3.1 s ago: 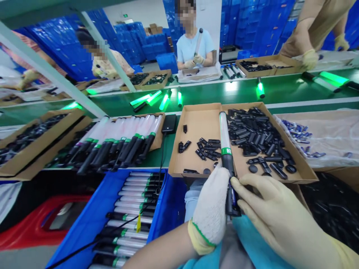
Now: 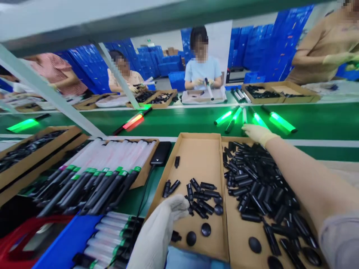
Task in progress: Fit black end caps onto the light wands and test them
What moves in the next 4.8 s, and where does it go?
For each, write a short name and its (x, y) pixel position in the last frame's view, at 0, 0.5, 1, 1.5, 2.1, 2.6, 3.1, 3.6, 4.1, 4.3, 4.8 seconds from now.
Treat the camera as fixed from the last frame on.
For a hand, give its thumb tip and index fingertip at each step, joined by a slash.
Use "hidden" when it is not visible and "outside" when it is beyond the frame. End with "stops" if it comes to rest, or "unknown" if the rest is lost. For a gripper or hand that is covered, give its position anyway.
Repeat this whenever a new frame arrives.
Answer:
handful of round black end caps: (255, 245) (257, 246) (298, 256) outside (313, 253) (279, 241) (282, 250) (256, 238) (258, 232) (259, 228) (263, 227)
left hand: (173, 202)/(180, 200) (191, 221)/(199, 214) (213, 246)/(214, 225) (215, 215)/(216, 210) (220, 207)/(216, 199) (264, 236)/(258, 228) outside/(299, 238) (201, 239)/(199, 218) (220, 251)/(218, 229) (220, 251)/(216, 233) (213, 237)/(216, 224)
right hand: (239, 129)/(239, 128) (269, 246)/(260, 251) (272, 264)/outside (353, 251)/(342, 249) (310, 239)/(308, 244) (272, 220)/(266, 213) (268, 230)/(263, 220) (265, 225)/(249, 212) (265, 218)/(253, 209) (266, 216)/(254, 205) (269, 216)/(258, 205)

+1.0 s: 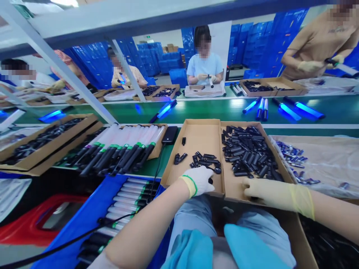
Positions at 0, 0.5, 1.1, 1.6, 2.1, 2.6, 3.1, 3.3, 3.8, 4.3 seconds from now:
handful of round black end caps: (265, 184) (299, 180) (272, 176) (253, 173) (255, 179) (239, 177) (241, 173) (242, 173) (245, 172) (246, 173)
left hand: (211, 186)/(211, 177) (212, 170)/(213, 169) (216, 167)/(214, 163) (243, 168)/(240, 168) (266, 184)/(263, 165) (202, 186)/(201, 175) (215, 191)/(214, 181) (215, 191)/(213, 183) (210, 183)/(213, 178) (235, 163)/(235, 164)
right hand: (251, 198)/(252, 202) (295, 173)/(291, 175) (278, 182)/(276, 185) (250, 163)/(247, 161) (247, 172)/(245, 166) (246, 170)/(236, 164) (247, 166)/(239, 162) (248, 166)/(240, 161) (250, 166)/(243, 160) (247, 164)/(239, 162)

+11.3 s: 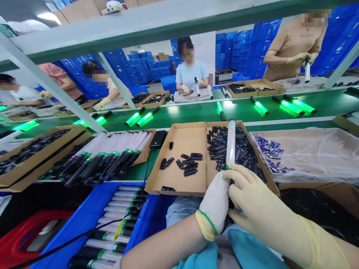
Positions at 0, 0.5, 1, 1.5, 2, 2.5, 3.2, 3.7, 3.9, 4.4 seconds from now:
light wand with black handle: hidden (223, 165) (225, 166) (218, 168) (219, 167) (213, 164) (232, 173) (237, 176) (242, 181) (236, 174)
blue battery: hidden (230, 193) (247, 182) (226, 203) (224, 195) (218, 193) (228, 197) (226, 194) (225, 193) (223, 190)
blue battery: hidden hidden hidden hidden hidden hidden (259, 164) (236, 199) (241, 205) hidden
right hand: (231, 201)/(231, 200) (242, 196)/(222, 189) (249, 186)/(241, 175) (228, 208)/(220, 201) (227, 199)/(227, 198) (237, 191)/(225, 185) (262, 165)/(256, 162) (253, 212)/(237, 204) (254, 210)/(239, 208) (280, 161)/(284, 166)

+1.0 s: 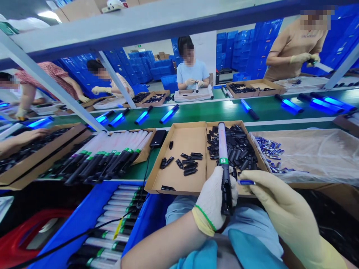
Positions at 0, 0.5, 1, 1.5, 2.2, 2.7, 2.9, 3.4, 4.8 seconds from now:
light wand with black handle: (224, 166) (217, 167) (218, 166) (213, 163) (231, 173) (237, 176) (242, 181) (236, 174) (154, 159)
blue battery: (247, 182) (226, 203) (224, 195) (217, 193) (227, 197) (225, 194) (225, 193) (222, 190) (155, 180)
blue battery: hidden hidden hidden hidden (259, 164) (236, 199) (240, 205) hidden hidden
left hand: (221, 167)/(232, 174) (215, 166)/(226, 174) (215, 167)/(227, 171) (212, 165)/(219, 170) (230, 170)/(233, 180) (234, 176)/(234, 172) (227, 181)/(227, 173) (230, 169)/(242, 188) (152, 162)/(159, 162)
right hand: (249, 186)/(241, 175) (228, 208)/(219, 201) (226, 199)/(226, 197) (236, 190)/(225, 185) (262, 165)/(256, 162) (252, 212)/(237, 203) (253, 210)/(239, 208) (280, 161)/(284, 166) (193, 173)/(189, 173)

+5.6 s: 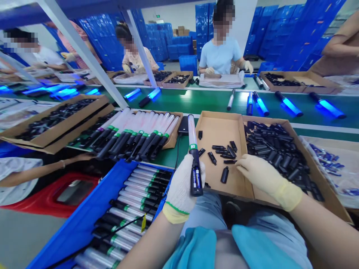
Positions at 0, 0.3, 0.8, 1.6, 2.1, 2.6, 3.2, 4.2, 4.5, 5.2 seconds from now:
light wand with black handle: (194, 152) (197, 155) (203, 154) (201, 155) (199, 155) (197, 156) (203, 156) (225, 151) (224, 147) (242, 93)
blue battery: (195, 179) (198, 184) (203, 182) (201, 183) (200, 185) (199, 186) (203, 184) hidden hidden hidden
black battery cover: hidden hidden hidden (230, 161) (249, 154) hidden hidden hidden hidden hidden
black battery cover: hidden hidden hidden (236, 167) (236, 167) (228, 163) (236, 171) (241, 212) hidden hidden
left hand: (192, 156)/(198, 158) (194, 158)/(200, 158) (200, 156)/(207, 160) (199, 158)/(205, 160) (197, 159)/(202, 158) (194, 160)/(200, 159) (201, 158)/(207, 158) (224, 163)/(232, 168) (229, 159)/(231, 153) (196, 151)/(201, 145)
right hand: (239, 164)/(238, 168) (225, 175)/(226, 170) (264, 157)/(258, 157) (243, 154)/(240, 157) (255, 155)/(255, 153) (230, 162)/(223, 160) (240, 167)/(231, 153) (233, 185)/(233, 166) (236, 193)/(226, 177) (238, 112)/(235, 112)

